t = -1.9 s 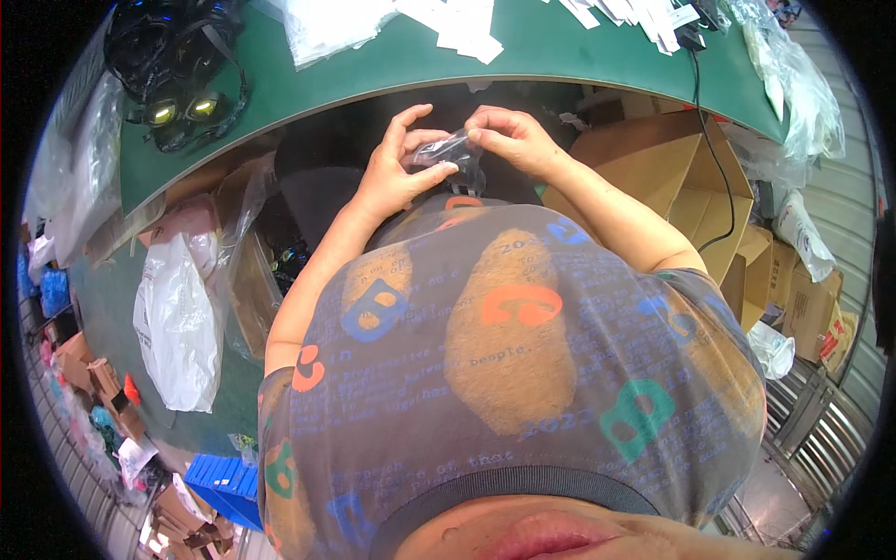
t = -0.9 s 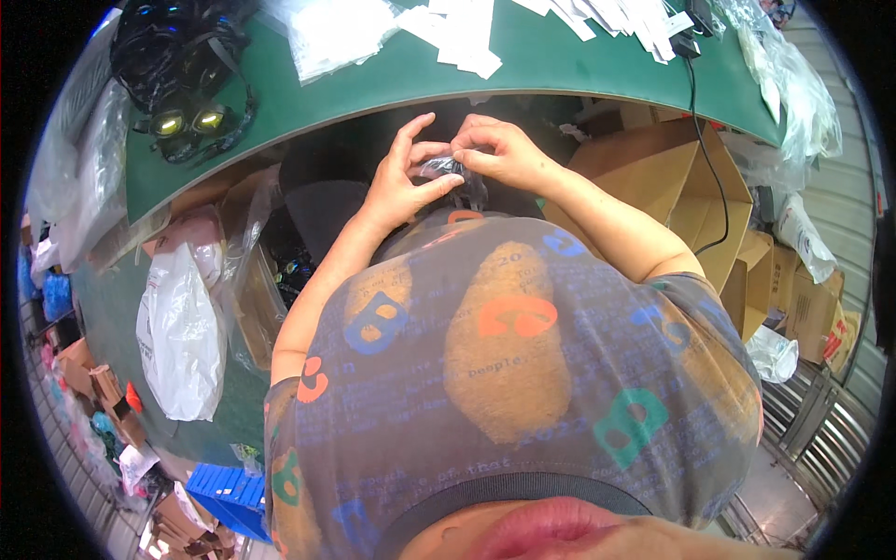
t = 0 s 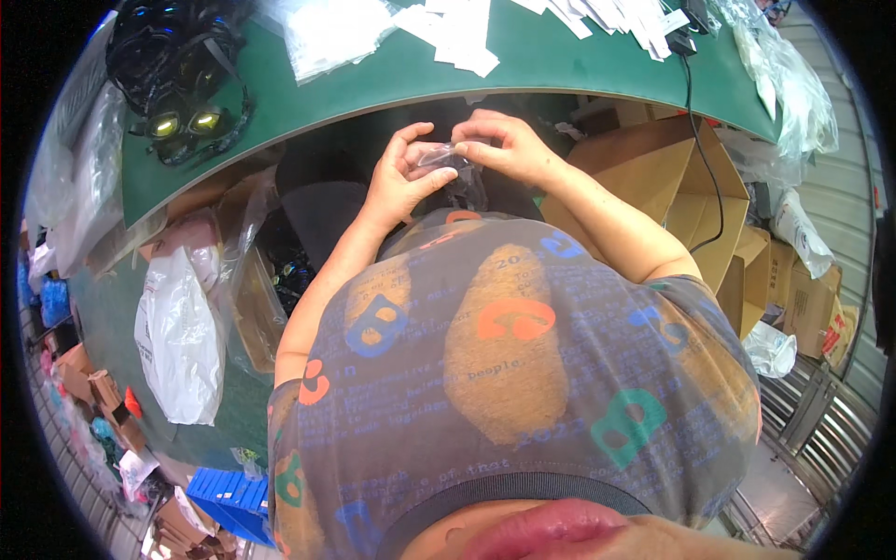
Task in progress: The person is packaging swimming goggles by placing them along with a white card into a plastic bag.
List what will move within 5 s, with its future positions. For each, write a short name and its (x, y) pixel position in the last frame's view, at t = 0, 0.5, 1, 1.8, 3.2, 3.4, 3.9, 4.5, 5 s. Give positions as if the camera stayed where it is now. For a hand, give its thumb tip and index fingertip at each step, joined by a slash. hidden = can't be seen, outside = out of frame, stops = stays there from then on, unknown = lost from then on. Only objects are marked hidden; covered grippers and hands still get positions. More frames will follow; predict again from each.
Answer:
clear bag packed with black goggles: (452, 169) (454, 171) (456, 172) (457, 172) (461, 175) (463, 179) (462, 177) (458, 174) (651, 157)
left hand: (450, 174)/(431, 130) (451, 175)/(429, 125) (454, 173)/(430, 123) (451, 168)/(449, 145) (462, 166)/(436, 116) (464, 169)/(437, 116) (461, 166)/(432, 118) (433, 175)/(426, 170) (249, 156)/(253, 154)
right hand: (464, 152)/(459, 144) (466, 153)/(464, 149) (462, 156)/(458, 149) (455, 148)/(452, 138) (448, 155)/(447, 154) (448, 157)/(448, 152) (441, 146)/(439, 141) (469, 171)/(455, 160) (707, 145)/(702, 140)

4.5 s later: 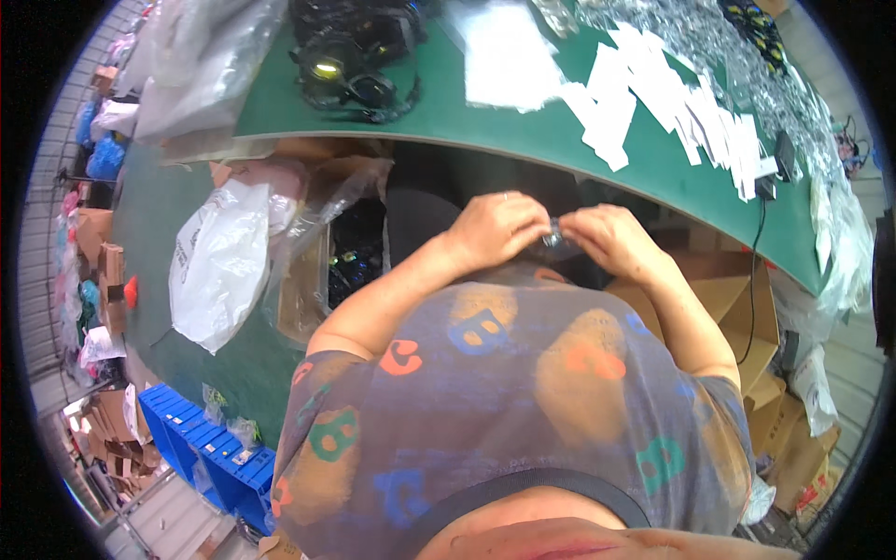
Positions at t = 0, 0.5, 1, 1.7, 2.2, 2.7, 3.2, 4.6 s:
clear bag packed with black goggles: (553, 239) (713, 280) (708, 357) stops
black swimming goggles with mirrored lenses: (350, 81) (350, 81) (350, 81) (510, 180) (492, 149) (462, 187) (441, 173) (460, 134)
clear plastic goggle holder: (554, 17) (554, 17) (554, 17) (554, 17) (554, 17) (554, 17) (543, 3) (490, 162)
left hand: (545, 231)/(540, 226) (403, 140)/(405, 140) (306, 28)/(307, 36) (501, 83)/(502, 70) (523, 161)/(535, 149) (474, 203)/(477, 202) (457, 193)/(452, 191) (477, 154)/(483, 146)
right hand: (573, 241)/(565, 227) (760, 280)/(757, 275) (796, 290)/(802, 268) (524, 68)/(498, 49) (530, 90)/(517, 72) (554, 119)/(558, 106) (564, 14)/(573, 15) (508, 175)/(517, 104)

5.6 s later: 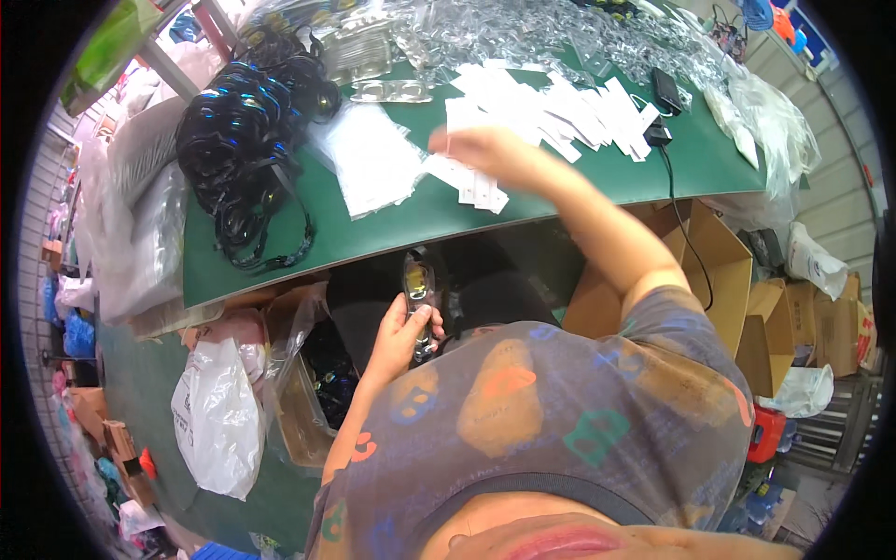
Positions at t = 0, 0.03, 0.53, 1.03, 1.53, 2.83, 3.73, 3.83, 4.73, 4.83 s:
black swimming goggles with mirrored lenses: (420, 301) (421, 300) (413, 295) (429, 293) (427, 305) (396, 314) (436, 309) (438, 309) (424, 308) (425, 308)
small clear accessory packet: hidden hidden (461, 75) (432, 307) (434, 312) (422, 322) (458, 333) (461, 331) (455, 324) (454, 323)
white card: hidden hidden hidden (448, 174) (448, 200) (394, 306) (443, 333) (445, 331) stops
left hand: (427, 308)/(428, 301) (429, 308)/(430, 302) (416, 297)/(425, 290) (450, 314)/(451, 292) (441, 314)/(440, 290) (413, 321)/(417, 286) (437, 331)/(449, 315) (432, 326)/(450, 315) (438, 328)/(444, 314) (440, 328)/(446, 315)
right hand: (443, 166)/(433, 155) (444, 117)/(437, 110) (462, 79)/(462, 77) (457, 321)/(444, 312) (468, 238)/(463, 223) (455, 286)/(446, 295) (447, 279)/(441, 263) (445, 276)/(439, 259) (438, 273)/(432, 252) (437, 274)/(429, 254)

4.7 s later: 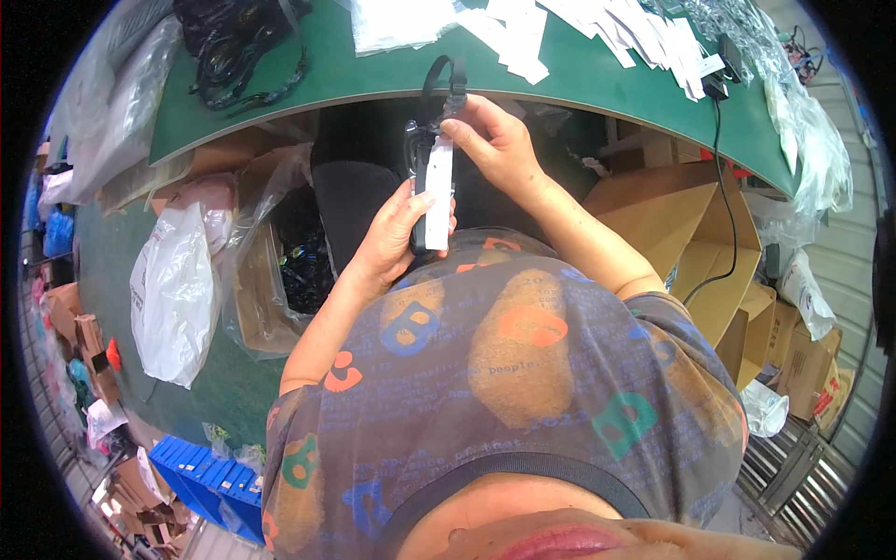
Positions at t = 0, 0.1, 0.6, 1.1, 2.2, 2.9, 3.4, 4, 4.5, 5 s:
black swimming goggles with mirrored lenses: (420, 168) (422, 169) (426, 178) (412, 195) (416, 194) (470, 159) (492, 158) (480, 162) (471, 160) (471, 159)
white card: (438, 193) (438, 194) (437, 208) (415, 221) (419, 183) (456, 153) (471, 137) (491, 169) (485, 169) (477, 146)
clear plastic bag: hidden hidden hidden hidden hidden hidden (433, 49) (445, 183) (439, 199) (440, 181)
left hand: (432, 194)/(441, 182) (434, 194)/(443, 184) (440, 216)/(445, 196) (411, 225)/(430, 214) (362, 165)/(413, 174) (445, 121)/(421, 76) (419, 86)/(410, 85) (431, 189)/(435, 186) (440, 198)/(433, 200) (440, 198)/(436, 193)
right hand: (447, 129)/(444, 106) (445, 130)/(441, 107) (446, 130)/(449, 121) (438, 158)/(438, 133) (448, 232)/(424, 202) (467, 176)/(456, 173) (489, 178)/(479, 171) (465, 193)/(463, 174) (456, 196)/(456, 173) (468, 196)/(466, 164)

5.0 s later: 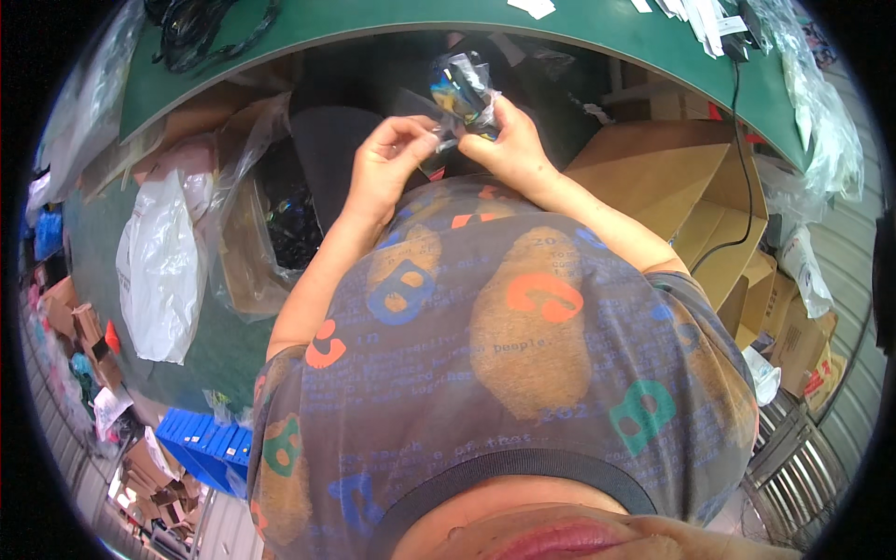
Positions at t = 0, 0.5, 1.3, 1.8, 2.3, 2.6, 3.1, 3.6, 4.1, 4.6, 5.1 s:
black swimming goggles with mirrored lenses: (466, 98) (465, 94) (433, 117) (433, 128) (418, 135) (424, 134) (422, 128) (437, 128) (437, 126) (434, 113) (437, 128)
white card: (473, 84) (473, 78) (450, 115) (421, 105) (422, 132) hidden hidden hidden hidden hidden hidden
clear plastic bag: (431, 123) (434, 120) (382, 73) (404, 81) (399, 107) (411, 112) (412, 110) (429, 113) (430, 115) (431, 107) (436, 123)
left hand: (431, 141)/(427, 136) (413, 113)/(414, 110) (419, 126)/(415, 117) (411, 139)/(406, 137) (405, 117)/(415, 106) (392, 99)/(422, 104) (402, 98)/(420, 108) (415, 127)/(414, 119) (420, 134)/(420, 128) (453, 146)/(433, 139) (435, 137)/(409, 145)
right hand: (463, 139)/(461, 104) (457, 134)/(457, 100) (434, 141)/(435, 128) (425, 122)/(417, 136) (414, 145)/(406, 149) (437, 165)/(427, 131) (437, 161)/(429, 115) (444, 143)/(442, 118) (443, 138)/(444, 118) (444, 115)/(448, 112) (463, 112)/(448, 103)

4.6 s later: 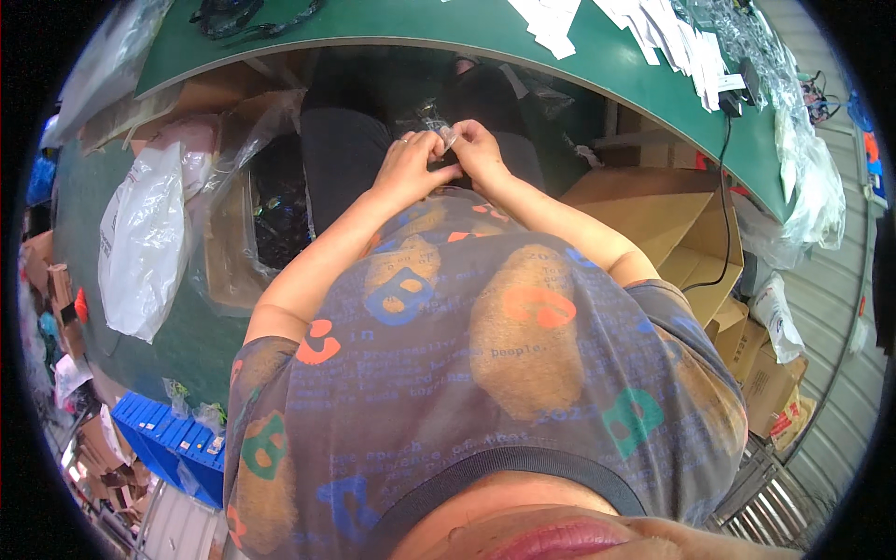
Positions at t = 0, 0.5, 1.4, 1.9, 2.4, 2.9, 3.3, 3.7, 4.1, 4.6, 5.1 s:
black swimming goggles with mirrored lenses: (438, 133) (444, 147) (447, 165) (450, 165) (480, 177) (484, 176) (482, 174) (485, 175) stops
clear plastic bag: (437, 126) (444, 141) (449, 166) (451, 163) (482, 165) (486, 162) (485, 161) (487, 163) stops
left hand: (452, 167)/(435, 157) (440, 155)/(414, 159) (447, 134)/(452, 128) (461, 197)/(461, 153) (472, 157)/(474, 156) (469, 155)/(469, 154) (465, 148)/(468, 145) (471, 145)/(473, 144) (468, 145)/(474, 146) (475, 146)/(477, 145) (468, 158)/(459, 157)
right hand: (447, 137)/(450, 134) (471, 135)/(458, 124) (462, 131)/(435, 155) (469, 127)/(440, 147) (522, 134)/(486, 142) (506, 137)/(498, 138) (512, 133)/(501, 131) (507, 136)/(499, 137) (504, 142)/(496, 142) (500, 142)/(493, 142) (500, 144)/(491, 147)

